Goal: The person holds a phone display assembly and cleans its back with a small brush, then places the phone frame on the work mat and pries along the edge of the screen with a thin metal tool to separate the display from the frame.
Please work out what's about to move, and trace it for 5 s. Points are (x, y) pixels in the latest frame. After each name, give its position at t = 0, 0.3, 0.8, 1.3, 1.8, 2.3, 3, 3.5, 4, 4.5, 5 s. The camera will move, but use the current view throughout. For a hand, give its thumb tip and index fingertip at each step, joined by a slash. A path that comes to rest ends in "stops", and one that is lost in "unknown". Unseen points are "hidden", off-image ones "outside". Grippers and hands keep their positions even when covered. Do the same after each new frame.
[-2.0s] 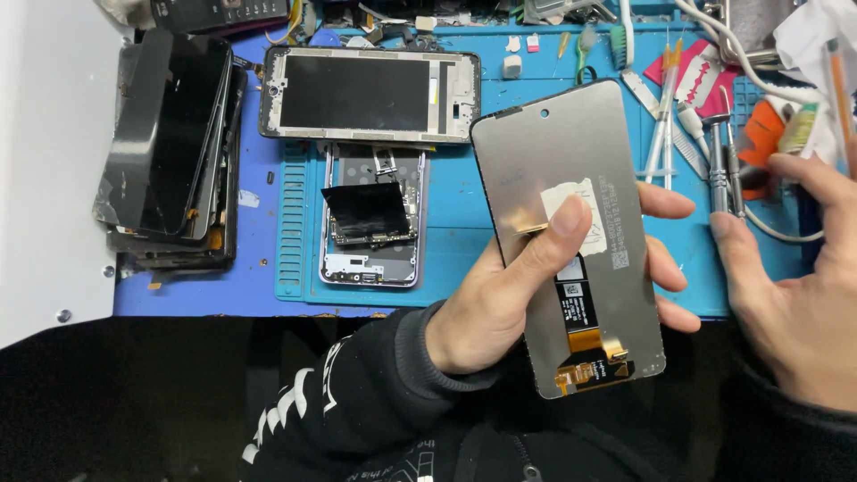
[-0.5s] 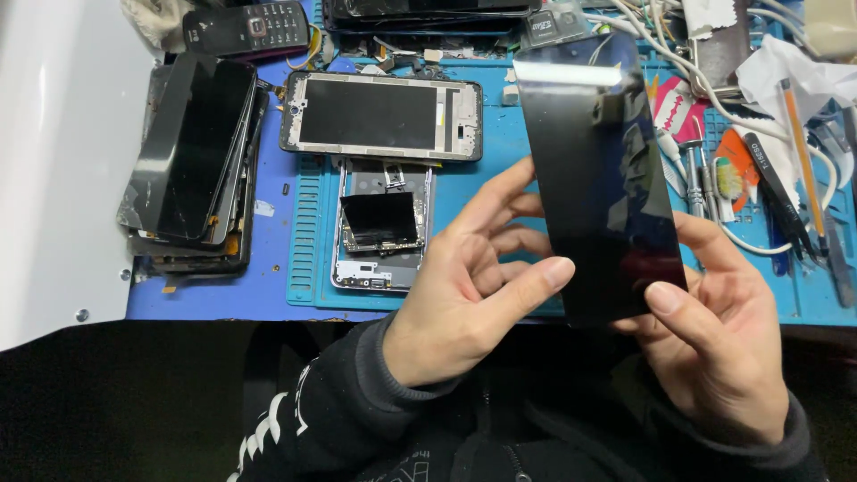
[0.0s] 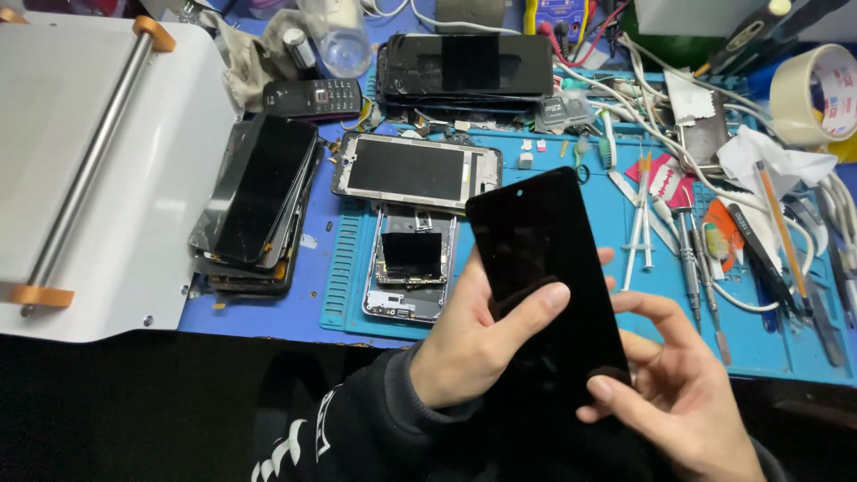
black phone display panel: (552, 301) (531, 317) (514, 325) (217, 143) (195, 217) (215, 182) stops
phone frame with black centre: (416, 171) (416, 171) (416, 171) (416, 171) (416, 171) (416, 171) (416, 88) (639, 138) (660, 273) (733, 244) (542, 335)
left hand: (563, 299)/(564, 225) (522, 299)/(519, 226) (451, 355)/(444, 241) (331, 451)/(293, 445) (409, 388)/(394, 358) (421, 375)/(413, 350) (442, 353)/(442, 326) (454, 371)/(456, 347) (495, 408)/(512, 396) (533, 356)/(460, 287) (527, 330)/(575, 252)
right hand: (604, 383)/(613, 303) (597, 389)/(595, 325) (586, 356)/(567, 298) (233, 114)/(220, 76) (210, 197)/(218, 125) (363, 158)/(342, 87) (402, 140)/(395, 53) (663, 108)/(566, 118) (764, 256)/(635, 229) (714, 328)/(767, 207) (703, 331)/(690, 227)

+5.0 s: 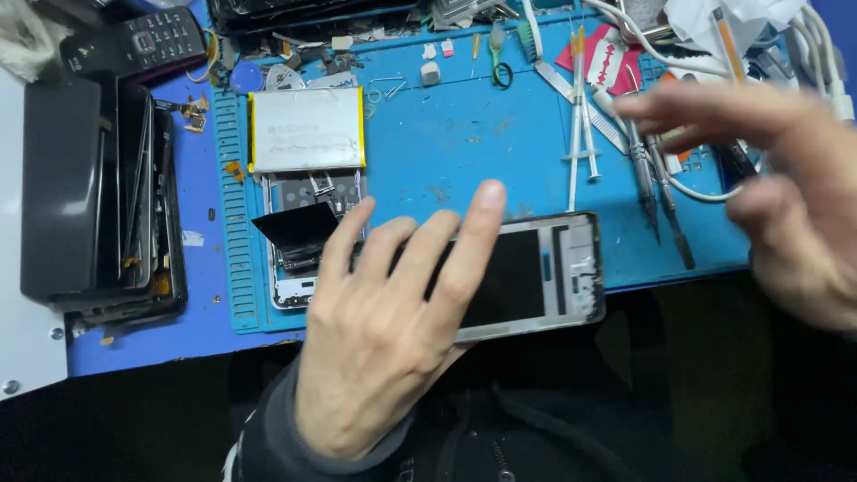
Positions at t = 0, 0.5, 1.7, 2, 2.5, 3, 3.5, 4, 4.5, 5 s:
phone frame with black centre: (489, 278) (449, 317) (500, 245) (497, 243) (507, 248) stops
double-edge razor blade: (605, 63) (605, 63) (605, 63) (597, 61) (582, 52) (568, 43) (423, 38) (282, 34) (329, 84) (329, 84)
left hand: (459, 288)/(490, 191) (466, 374)/(419, 232) (535, 317)/(499, 186) (530, 313)/(495, 199) (520, 323)/(524, 245) (520, 317)/(538, 249) (505, 305)/(517, 256) (498, 306)/(494, 266) (509, 309)/(510, 268) (528, 310)/(526, 246)
right hand: (654, 250)/(631, 129) (600, 187)/(573, 163) (617, 129)/(643, 102) (592, 67)/(621, 43) (608, 89)/(587, 54) (590, 72)/(584, 32) (596, 37)/(596, 17) (320, 5)/outside (676, 18)/outside (653, 156)/(663, 131)

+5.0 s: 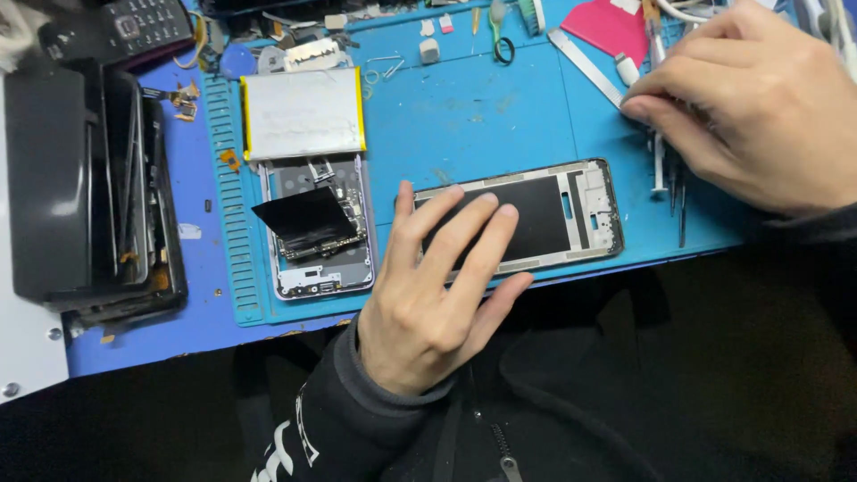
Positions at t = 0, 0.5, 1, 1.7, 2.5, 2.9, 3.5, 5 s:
thin white syringe: (659, 134) (659, 134) (659, 134) (659, 134) (644, 121) (587, 88) (577, 151) (577, 151)
thin white syringe: (656, 47) (658, 109) (627, 102) (627, 102) (633, 106) (575, 79) (623, 55) (597, 137)
left hand: (518, 280)/(512, 216) (535, 296)/(516, 200) (554, 288)/(535, 188) (550, 277)/(538, 202) stops
right hand: (637, 121)/(646, 94) (771, 152)/(759, 114) (647, 245)/(653, 221) (666, 183)/(704, 183) (671, 175)/(644, 144) (629, 132)/(593, 99) (653, 128)/(633, 83) (684, 153)/(722, 136)

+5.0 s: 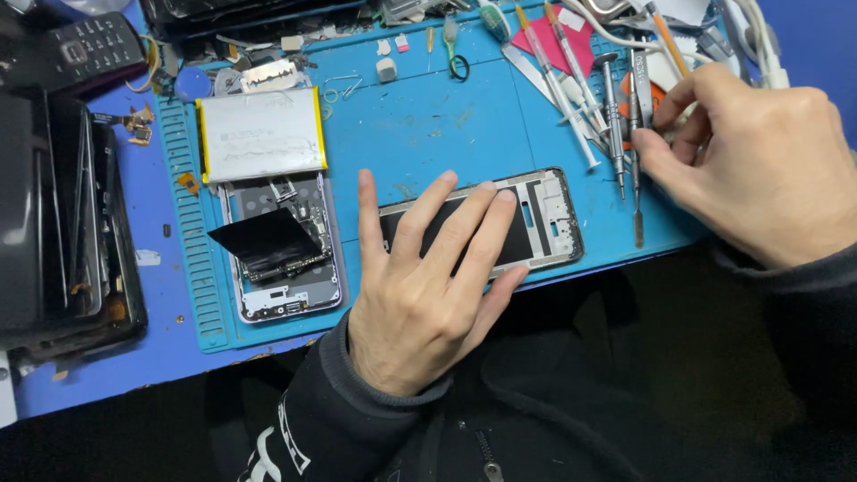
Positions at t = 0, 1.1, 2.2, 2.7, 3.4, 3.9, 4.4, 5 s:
phone frame with black centre: (475, 228) (454, 248) (435, 265) stops
black tweezers: (644, 91) (687, 214) (625, 255) (642, 269) (657, 280) (629, 246) (602, 222) (603, 221)
left hand: (515, 272)/(504, 200) (513, 301)/(498, 224) (496, 280)/(505, 258) (493, 275)/(500, 256) stops
right hand: (644, 142)/(679, 125) (645, 212)/(638, 192) (581, 231)/(599, 225) (591, 234)/(597, 235) (616, 251)/(598, 241) (604, 244)/(608, 232) (584, 218)/(597, 204) (578, 213)/(593, 203)

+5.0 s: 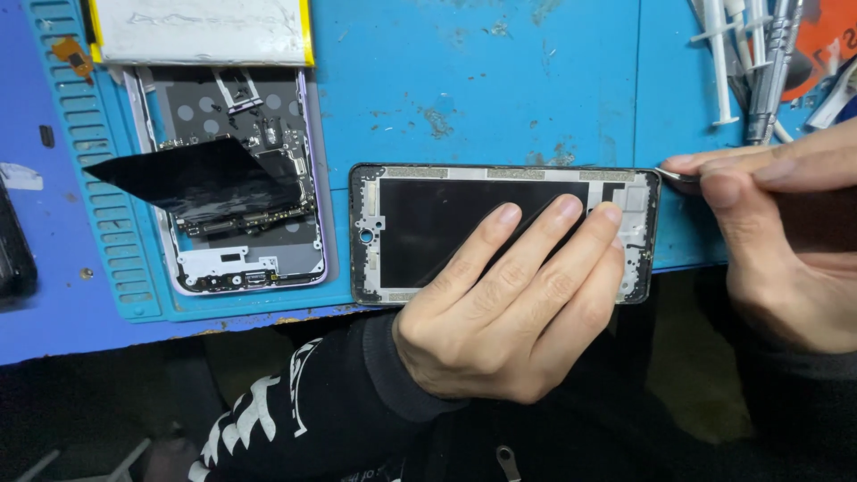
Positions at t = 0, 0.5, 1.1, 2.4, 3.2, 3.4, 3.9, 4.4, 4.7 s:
right hand: (717, 169)/(754, 161) (732, 181)/(766, 169) (703, 170)/(736, 168) (717, 167)/(752, 163) (723, 172)/(761, 156) (725, 167)/(763, 155) (700, 156)/(725, 166) (718, 154)/(741, 155) (708, 151)/(710, 166)

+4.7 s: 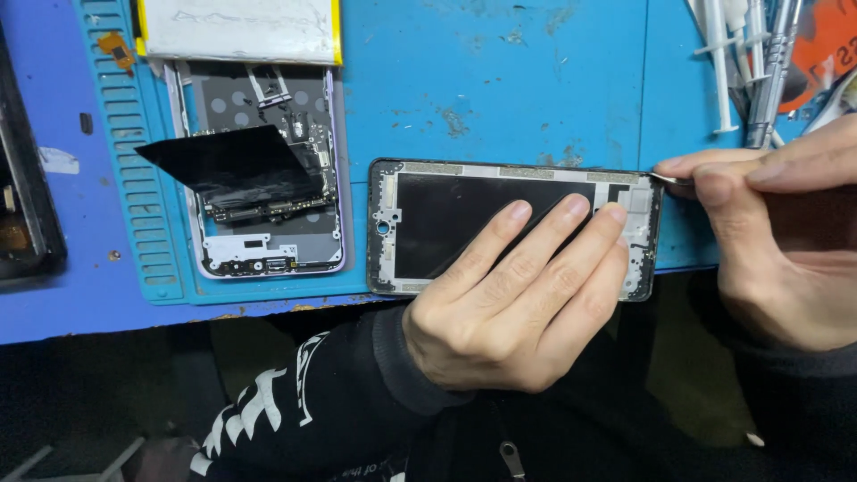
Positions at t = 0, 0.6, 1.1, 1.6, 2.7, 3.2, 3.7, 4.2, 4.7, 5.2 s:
black tweezers: (763, 194) (769, 197) (763, 196) (757, 198) (755, 212) (762, 224) (766, 227) (765, 225) (757, 220) (763, 212)
right hand: (706, 157)/(708, 172) (710, 169)/(718, 174) (706, 162)/(720, 176) (702, 168)/(727, 172) (695, 195)/(742, 185) (691, 195)/(699, 205) (696, 208)/(700, 193) (692, 208)/(692, 184) (691, 202)/(692, 187) (700, 202)/(751, 201)

